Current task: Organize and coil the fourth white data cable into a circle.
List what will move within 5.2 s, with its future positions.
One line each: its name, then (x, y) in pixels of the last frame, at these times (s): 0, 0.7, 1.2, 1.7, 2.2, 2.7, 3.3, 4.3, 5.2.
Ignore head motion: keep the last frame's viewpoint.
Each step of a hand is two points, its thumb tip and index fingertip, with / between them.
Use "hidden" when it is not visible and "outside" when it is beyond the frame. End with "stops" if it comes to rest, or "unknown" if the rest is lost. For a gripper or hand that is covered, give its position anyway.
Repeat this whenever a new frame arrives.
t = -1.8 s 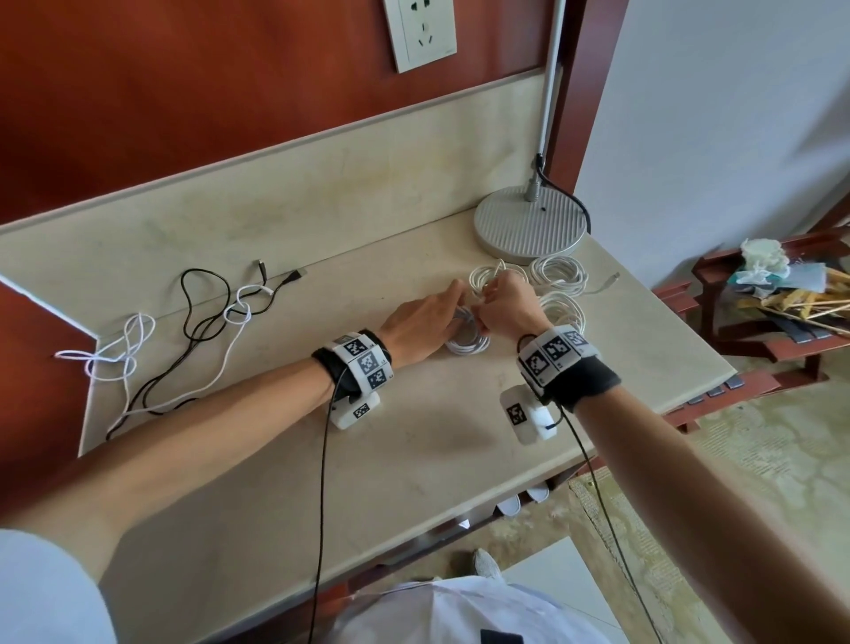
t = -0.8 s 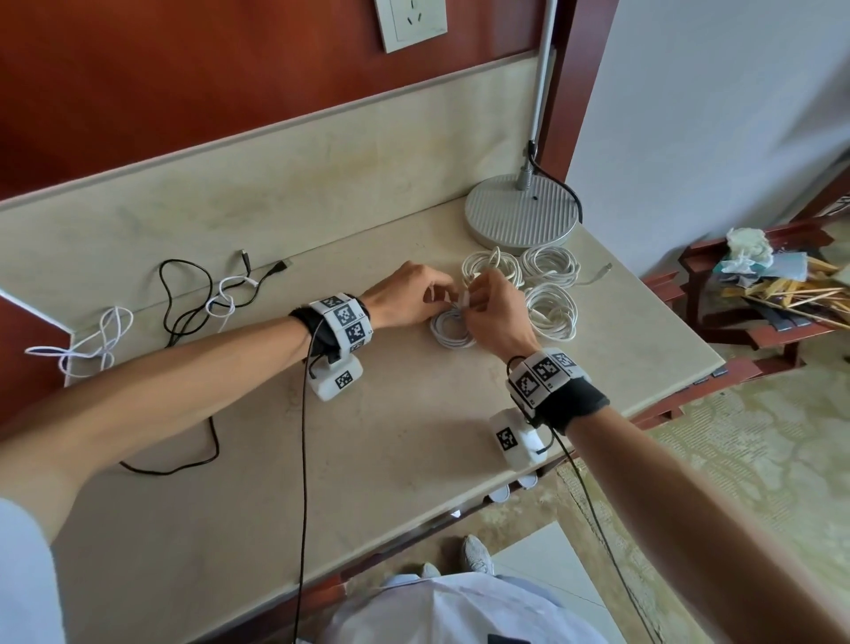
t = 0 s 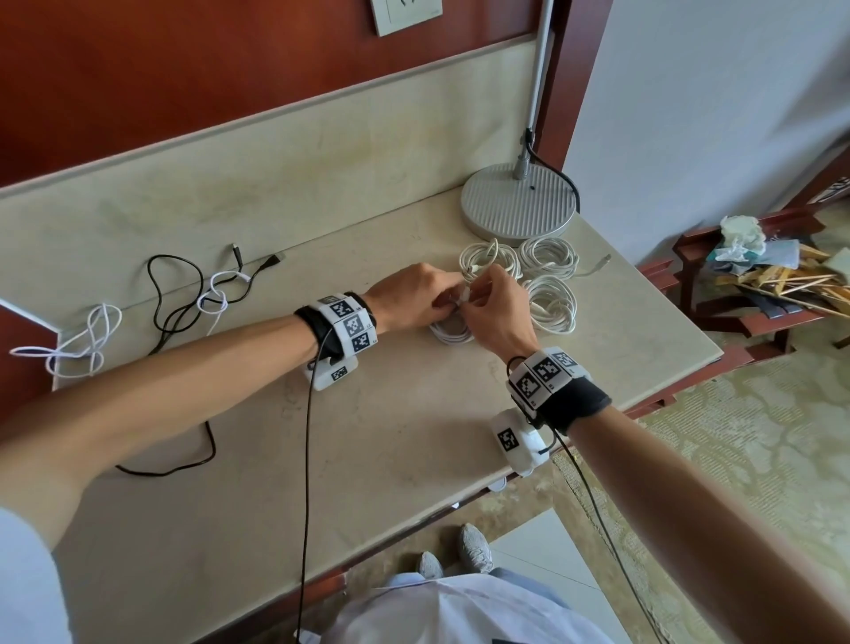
left hand: (447, 307)/(453, 299) (444, 307)/(445, 298) (442, 307)/(431, 304) (427, 292)/(429, 304) (435, 290)/(433, 298) (436, 295)/(447, 295) (442, 301)/(441, 299) (439, 312)/(434, 307) (441, 304)/(444, 302)
right hand: (470, 302)/(474, 295) (458, 314)/(464, 301) (446, 316)/(457, 306) (463, 310)/(452, 300) (456, 318)/(448, 305) (460, 318)/(450, 309) (461, 314)/(452, 307) (451, 317)/(448, 295) (458, 321)/(454, 308)

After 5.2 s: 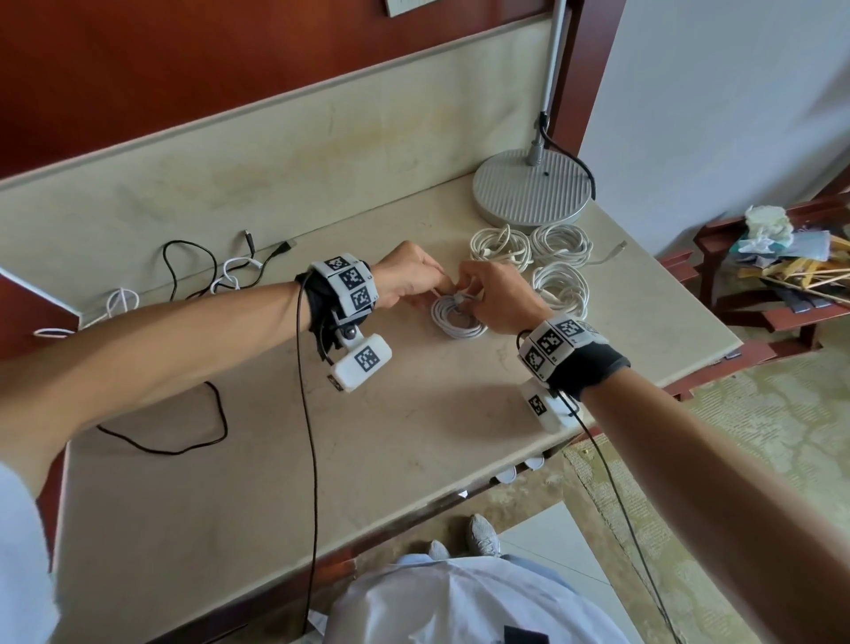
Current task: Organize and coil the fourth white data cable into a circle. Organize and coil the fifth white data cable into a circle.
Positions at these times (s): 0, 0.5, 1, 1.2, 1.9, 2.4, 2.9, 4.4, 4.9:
coiled bluish-white data cable: (458, 316) (455, 318) (458, 317) (462, 314) (472, 311) stops
thin white data cable: (117, 305) (117, 305) (117, 305) (117, 305) (117, 305) (117, 305) (117, 305) outside (14, 131)
left hand: (451, 291)/(453, 289) (437, 295)/(439, 291) (438, 306)/(430, 305) (446, 308)/(436, 304) (473, 320)/(448, 293) (395, 261)/(373, 237) (212, 369)/(198, 364) (144, 182)/(187, 207) (188, 185)/(200, 192)
right hand: (468, 308)/(463, 295) (458, 305)/(468, 299) (461, 306)/(466, 294) (475, 297)/(475, 290) (489, 297)/(484, 292) (429, 236)/(430, 226) (237, 342)/(241, 322) (208, 205)/(198, 203) (220, 185)/(214, 183)

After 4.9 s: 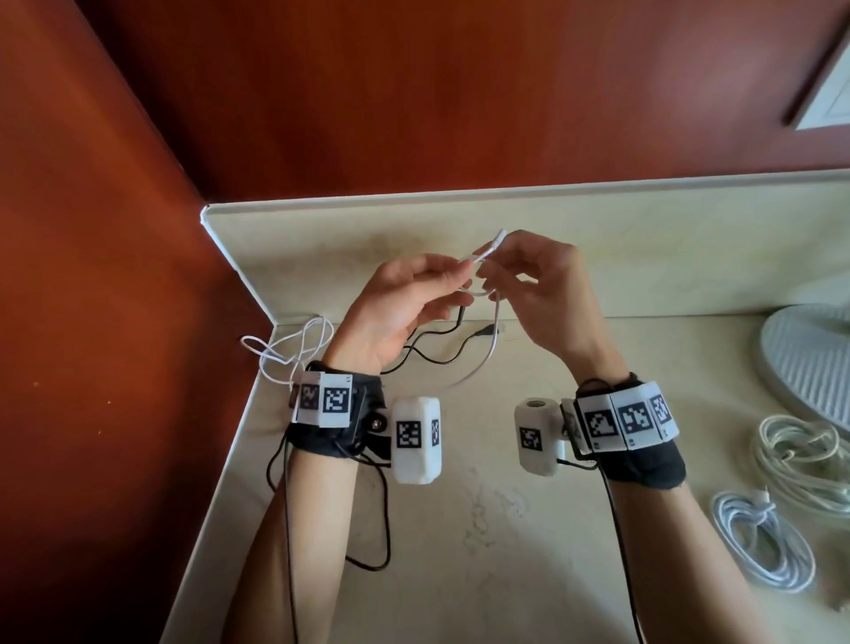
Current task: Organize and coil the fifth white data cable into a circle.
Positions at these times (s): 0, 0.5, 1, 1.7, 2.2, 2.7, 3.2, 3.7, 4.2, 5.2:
thin white data cable: (483, 285) (469, 270) (471, 273) (433, 267) (373, 270) (421, 304) (439, 297) (419, 326) (426, 314) (388, 330)
left hand: (469, 269)/(466, 272) (448, 257)/(448, 260) (474, 274)/(463, 271) (387, 249)/(401, 252) (324, 253)/(325, 247) (409, 319)/(403, 301) (443, 335)/(439, 291) (426, 331)/(409, 355) (448, 353)/(433, 365) (351, 283)/(412, 306)
right hand: (487, 268)/(484, 265) (489, 262)/(484, 252) (499, 270)/(487, 258) (504, 240)/(487, 261) (510, 299)/(508, 328) (448, 281)/(452, 328) (433, 305)/(456, 357) (433, 336)/(448, 364) (478, 278)/(516, 353) (426, 362)/(426, 378)

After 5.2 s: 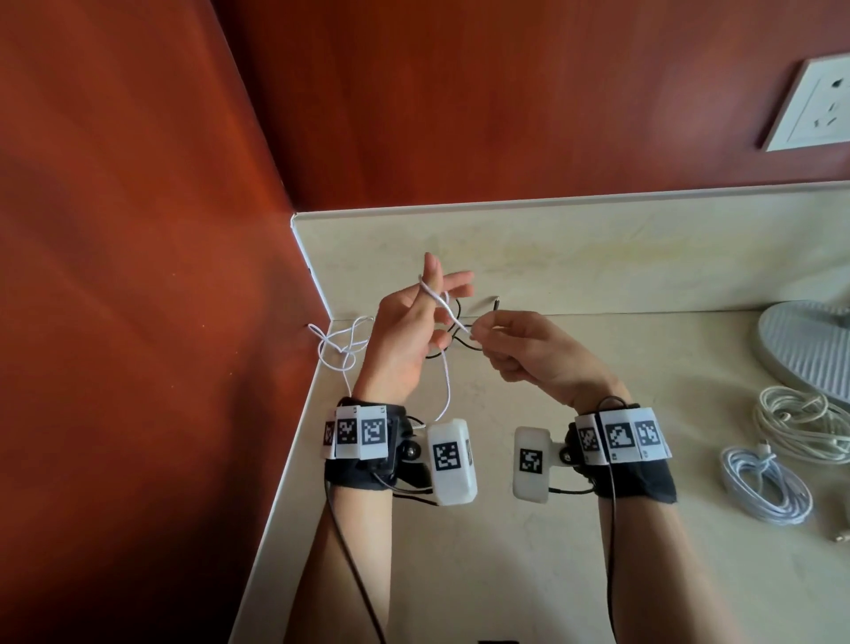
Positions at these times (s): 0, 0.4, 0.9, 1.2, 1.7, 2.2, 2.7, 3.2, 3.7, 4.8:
thin white data cable: (445, 309) (472, 340) (476, 358) (488, 366) (487, 348) (485, 327) (490, 310) (483, 325) stops
left hand: (434, 257)/(471, 282) (502, 316)/(490, 349) (513, 371)/(472, 368) (521, 390)/(492, 383) (507, 368)/(492, 336) (510, 350)/(495, 318) (488, 324)/(505, 311) (478, 287)/(487, 295) (481, 294)/(496, 301) (508, 360)/(483, 314)
right hand: (479, 331)/(480, 342) (479, 324)/(486, 317) (491, 307)/(472, 324) (470, 329)/(469, 336) (472, 332)/(473, 325) (479, 328)/(485, 317) (487, 323)/(505, 322) (475, 317)/(478, 315) (482, 313)/(474, 324) (494, 321)/(502, 324)

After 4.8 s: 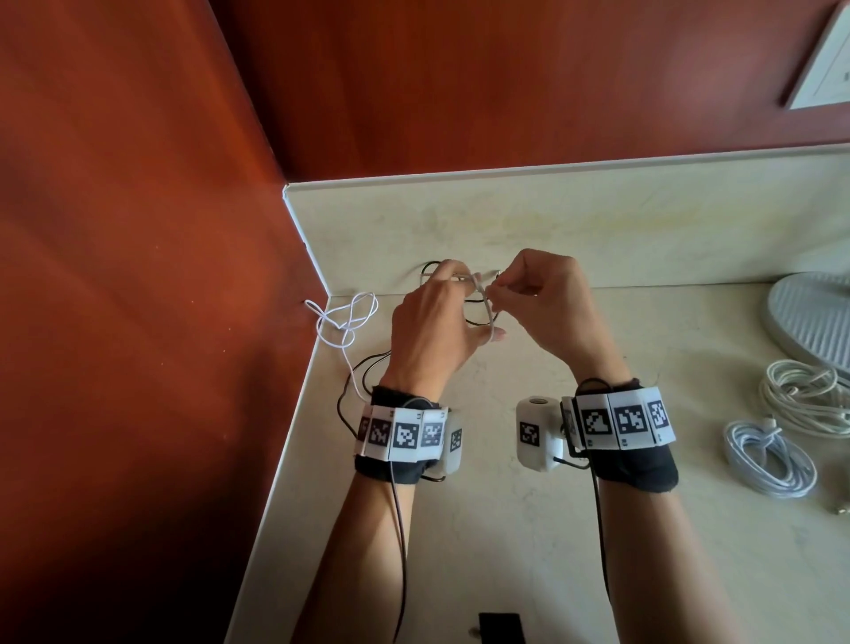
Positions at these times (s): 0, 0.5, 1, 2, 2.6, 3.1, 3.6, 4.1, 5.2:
thin white data cable: (485, 301) (488, 316) (481, 311) (465, 285) (408, 304) (441, 324) (439, 303) (405, 275) (417, 271)
left hand: (509, 335)/(484, 287) (515, 336)/(484, 310) (516, 329)/(481, 296) (502, 278)/(481, 262) (432, 279)/(404, 294) (470, 354)/(462, 323) (479, 332)/(471, 282) (413, 250)/(444, 248) (444, 266)/(418, 277)
right hand: (495, 295)/(503, 298) (493, 290)/(495, 289) (481, 276)/(469, 264) (495, 302)/(479, 282) (435, 315)/(434, 349) (434, 295)/(465, 294) (442, 261)/(458, 290) (432, 268)/(427, 323) (449, 256)/(433, 261)

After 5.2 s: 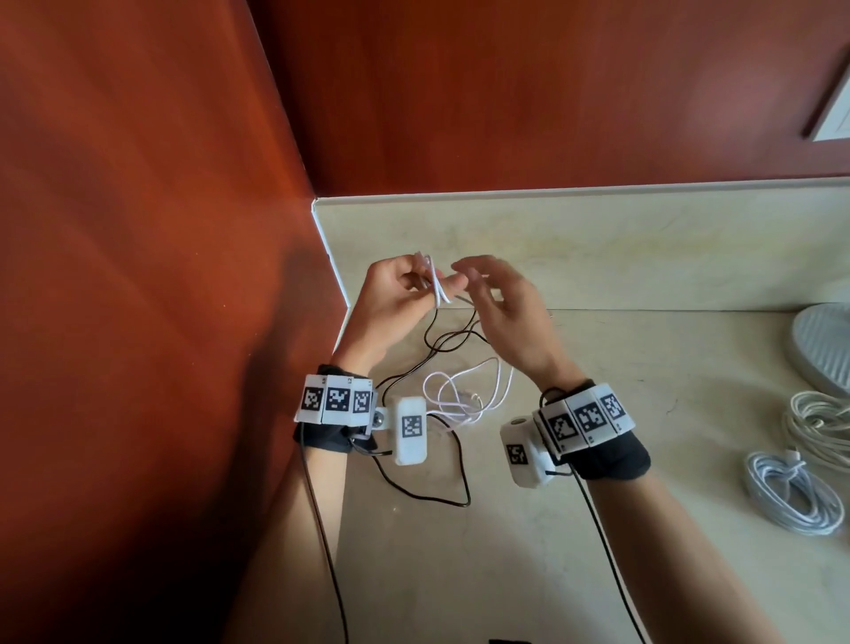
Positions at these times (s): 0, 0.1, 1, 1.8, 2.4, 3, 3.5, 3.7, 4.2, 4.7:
thin white data cable: (438, 285) (459, 300) (457, 307) (458, 312) (454, 316) (474, 333) (460, 328) (457, 326) (457, 339) (462, 329)
left hand: (465, 282)/(438, 291) (484, 301)/(458, 299) (488, 312)/(471, 296) (491, 330)/(491, 293) (480, 321)/(483, 295) (500, 353)/(477, 335) (482, 340)/(471, 322) (484, 330)/(475, 326) (484, 360)/(477, 351) (487, 338)/(486, 318)
right hand: (470, 273)/(454, 277) (466, 276)/(460, 280) (459, 284)/(472, 294) (499, 250)/(497, 265) (465, 284)/(447, 268) (453, 304)/(459, 286) (445, 290)/(457, 283) (455, 299)/(445, 281) (451, 295)/(462, 307) (468, 260)/(456, 289)

